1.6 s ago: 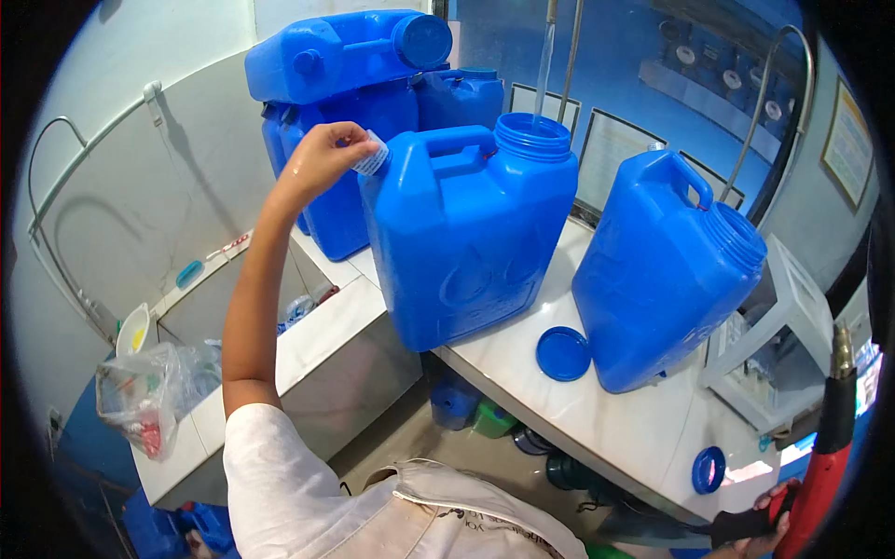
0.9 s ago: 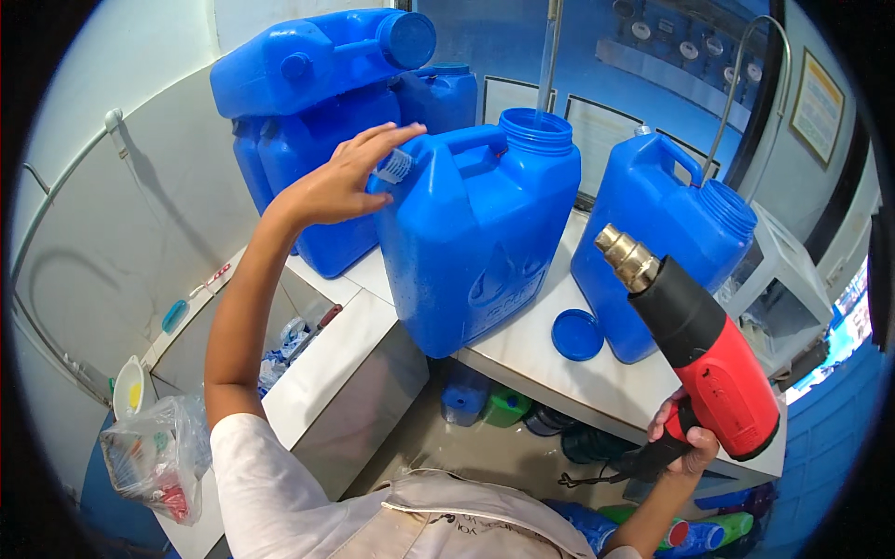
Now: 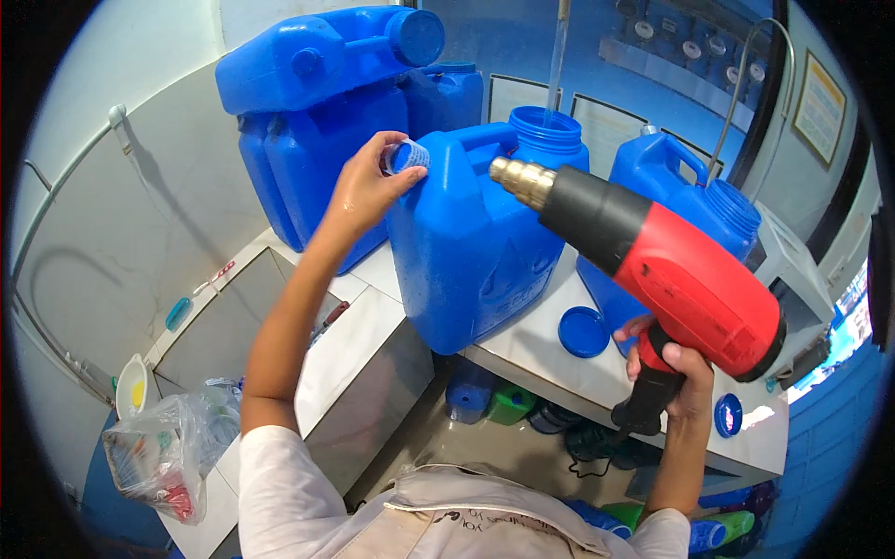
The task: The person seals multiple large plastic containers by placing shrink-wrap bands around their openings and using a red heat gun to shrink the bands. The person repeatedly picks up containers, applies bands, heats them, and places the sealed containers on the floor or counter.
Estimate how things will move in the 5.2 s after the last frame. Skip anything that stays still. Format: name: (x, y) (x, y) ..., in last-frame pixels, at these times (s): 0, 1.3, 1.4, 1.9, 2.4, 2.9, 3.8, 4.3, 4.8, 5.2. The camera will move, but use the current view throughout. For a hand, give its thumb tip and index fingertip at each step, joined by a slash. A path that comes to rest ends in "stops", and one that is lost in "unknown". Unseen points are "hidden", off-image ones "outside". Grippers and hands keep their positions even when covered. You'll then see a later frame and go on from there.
red and black heat gun: (678, 279) (566, 155) (588, 160) (607, 171) (758, 346) (821, 255) (802, 258) stops
blue water container with worn white lettering: (478, 238) (485, 250) (487, 251) (494, 246) (476, 228) (421, 231) (448, 227) (460, 214) (463, 178) hidden
left hand: (425, 171)/(403, 137) (432, 193)/(369, 169) (430, 198)/(369, 169) (416, 202)/(365, 160) (398, 146)/(398, 131) (366, 152)/(360, 138) (424, 291)/(392, 278) (372, 206)/(383, 195) (476, 138)/(478, 141) (623, 229)/(605, 189)
right hand: (672, 348)/(639, 317) (581, 242)/(584, 230) (593, 244)/(595, 229) (603, 236)/(590, 230) (736, 414)/(734, 364) (815, 276)/(820, 271) (585, 215)/(563, 212) (534, 257)/(558, 249) (472, 261)/(515, 236) (554, 411)/(553, 407)

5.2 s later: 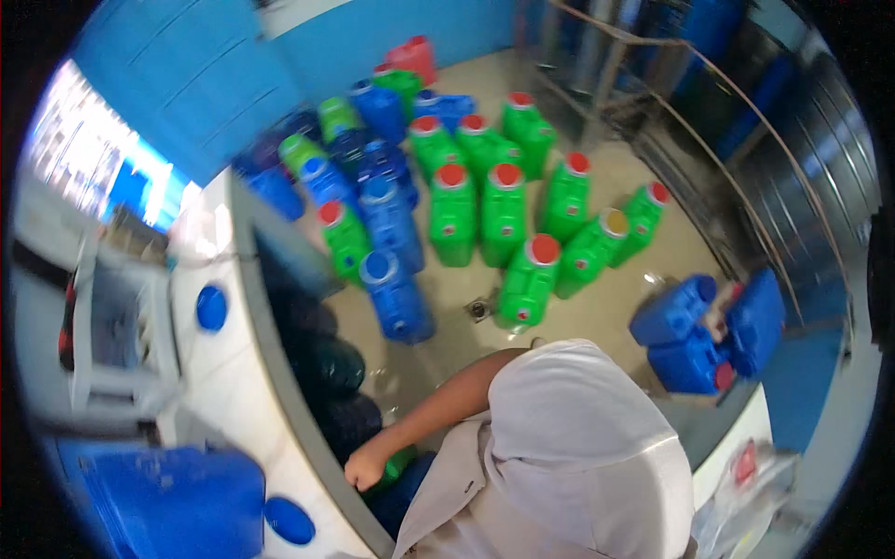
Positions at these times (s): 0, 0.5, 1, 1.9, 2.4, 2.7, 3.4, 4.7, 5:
blue water container with scuffed blue lid: (755, 321) (755, 321) (755, 321) (793, 293) (851, 419) hidden outside outside outside
blue water container with navy lid: (673, 312) (673, 312) (673, 312) (689, 256) (789, 225) (788, 344) outside outside outside
left hand: outside (385, 152)/(356, 130) (667, 252)/(667, 255) (702, 243)/(697, 238) (815, 180)/(826, 188) unknown
right hand: (362, 489)/(361, 487) (624, 256)/(619, 255) (711, 352)/(710, 352) (814, 271)/(815, 282) unknown

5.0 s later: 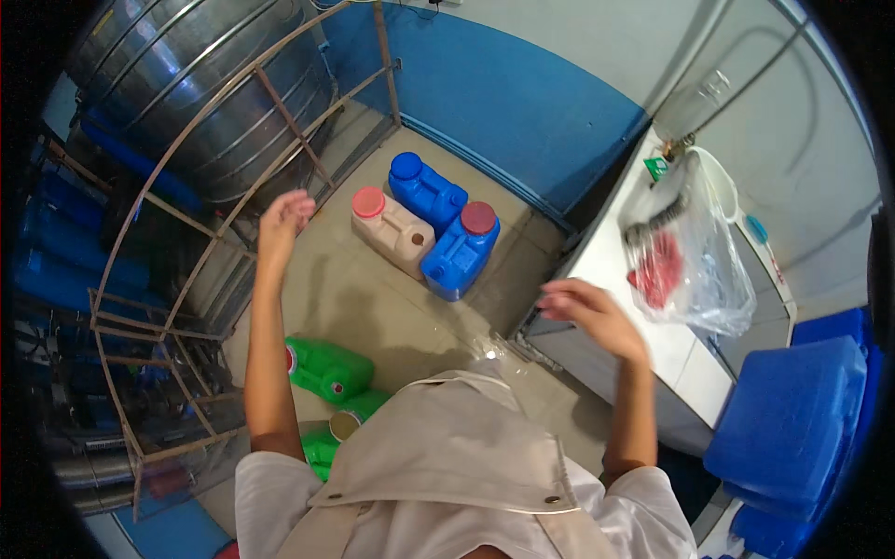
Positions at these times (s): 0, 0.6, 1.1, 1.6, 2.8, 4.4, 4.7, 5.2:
peach water container with pink lid: (393, 231) (389, 235) (345, 207) (366, 167) (759, 339) (747, 353) stops
blue water container with red lid: (460, 252) (461, 257) (439, 301) (514, 466) (780, 431) hidden hidden (770, 443)
blue water container with bright blue lid: (427, 191) (427, 191) (427, 191) (427, 191) (427, 191) (422, 200) (425, 198) (532, 196)
left hand: (297, 208)/(302, 193) (388, 227)/(389, 230) (328, 199)/(331, 190) (344, 86)/(325, 66) (850, 277)/(847, 256) (417, 203)/(425, 193) (430, 187)/(432, 175) outside
right hand: (559, 299)/(546, 292) (451, 262)/(453, 261) (429, 302)/(433, 300) (515, 474)/(539, 485) (853, 342)/(847, 362) (436, 491)/(428, 492) (442, 485)/(443, 486) (559, 486)/(555, 481)

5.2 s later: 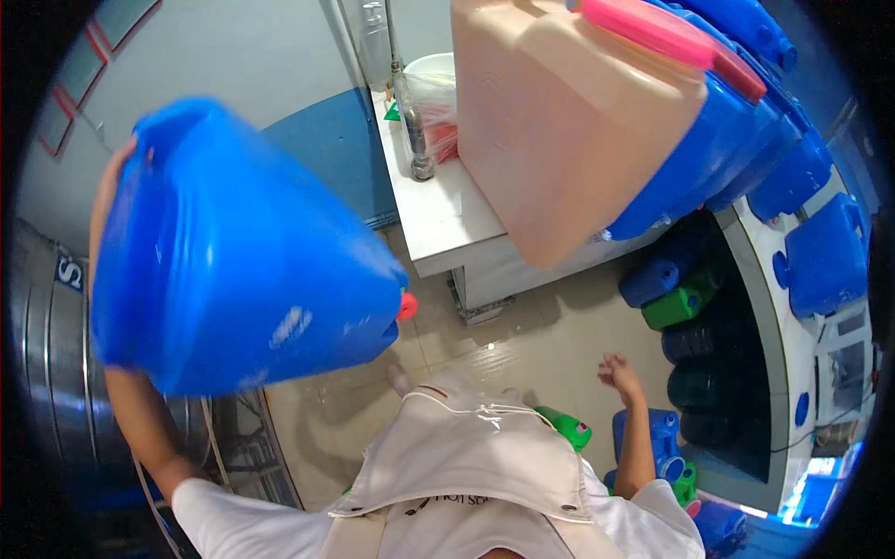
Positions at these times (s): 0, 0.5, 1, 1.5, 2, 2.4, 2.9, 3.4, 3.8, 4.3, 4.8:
blue water container with bright blue lid: (245, 259) (479, 188) (461, 177) (490, 216) stops
small shrink-wrap spigot sleeve: hidden hidden hidden hidden hidden hidden hidden (817, 285) (750, 250) (704, 232) (704, 202)
left hand: (141, 158)/(162, 157) (333, 11)/(346, 30) (271, 48)/(302, 59) unknown
right hand: (607, 358)/(602, 359) (599, 317)/(589, 309) (612, 295)/(603, 291) (708, 284)/(702, 280) (790, 352)/(787, 348) (828, 398)/(828, 397) (820, 416)/(820, 418) (804, 300)/(807, 289) (738, 248)/(733, 248) (795, 214)/(792, 210) (775, 184)/(769, 175)

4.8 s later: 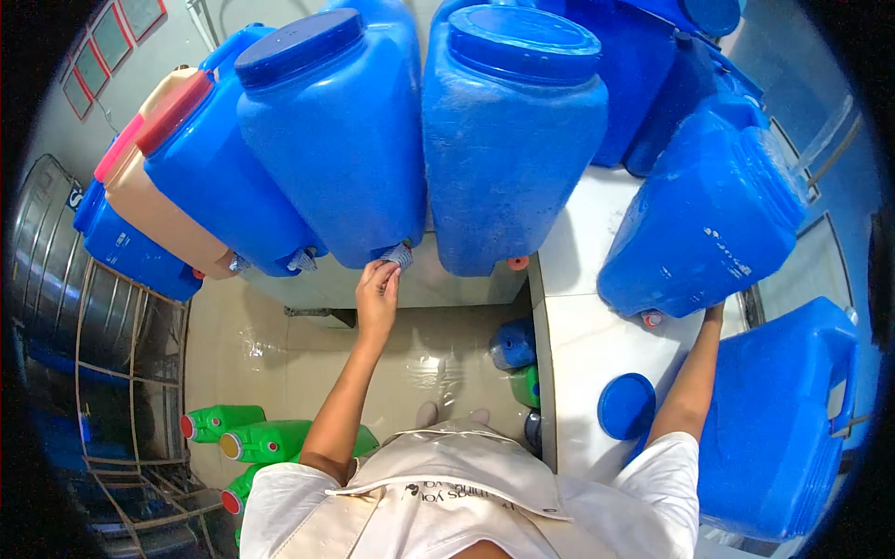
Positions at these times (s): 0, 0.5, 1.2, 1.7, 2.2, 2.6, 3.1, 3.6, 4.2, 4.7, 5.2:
blue water container with worn white lettering: (699, 224) (699, 224) (699, 224) (699, 224) (699, 224) (699, 224) (699, 224) (689, 223) (706, 232) (684, 211) (711, 232)
round blue screw lid: (626, 407) (626, 407) (626, 407) (626, 396) (687, 357) (765, 170) (777, 181) (751, 164) (771, 175) (778, 179) (778, 179)
left hand: (396, 271)/(394, 265) (397, 273)/(402, 263) (411, 269)/(408, 264) (595, 417)/(605, 407) (677, 336)/(678, 270) (743, 128)/(747, 126) (767, 158)/(771, 166) (723, 87)/(712, 100) (755, 140)/(748, 127) (714, 106)/(699, 78) (635, 537)/(652, 543)
right hand: (725, 267)/(720, 253) (702, 283)/(712, 275) (575, 500)/(580, 477) (596, 533)/(590, 524) (713, 364)/(729, 348) (796, 173)/(783, 155) (795, 194)/(800, 196) (840, 208)/(795, 201) (793, 182)/(781, 169) (630, 411)/(629, 385) (713, 540)/(722, 537)

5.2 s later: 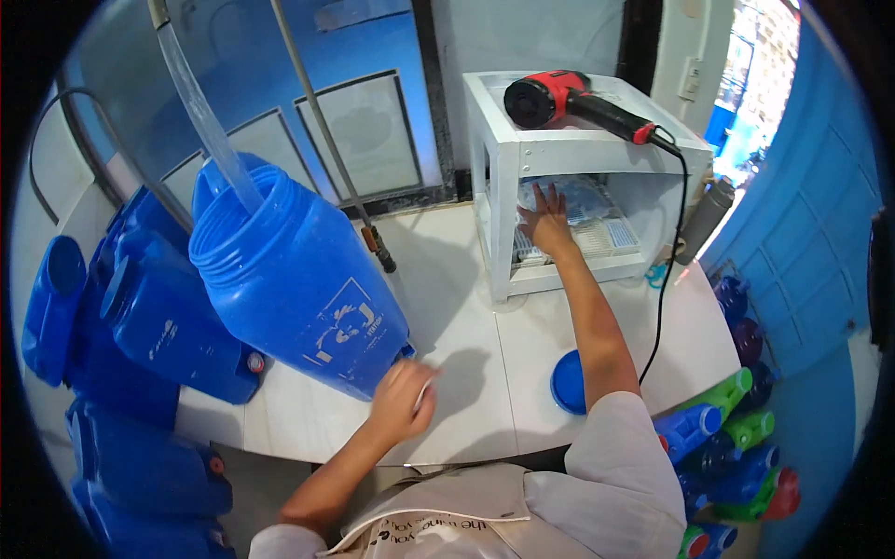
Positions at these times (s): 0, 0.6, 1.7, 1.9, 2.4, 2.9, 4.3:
large printed shrink-wrap band: hidden (558, 227) (183, 378) (165, 367) (130, 280) (141, 274) (137, 285)
left hand: (427, 390)/(434, 369) (395, 237)/(368, 229) (169, 418)/(169, 415) (134, 387)/(135, 385) (101, 310)/(104, 301) (106, 306)/(104, 292) (112, 318)/(117, 310)
right hand: (521, 225)/(520, 212) (557, 221)/(558, 199) (186, 419)/(176, 381) (163, 379)/(153, 365) (141, 258)/(125, 245) (146, 248)/(135, 240) (193, 452)/(155, 394)

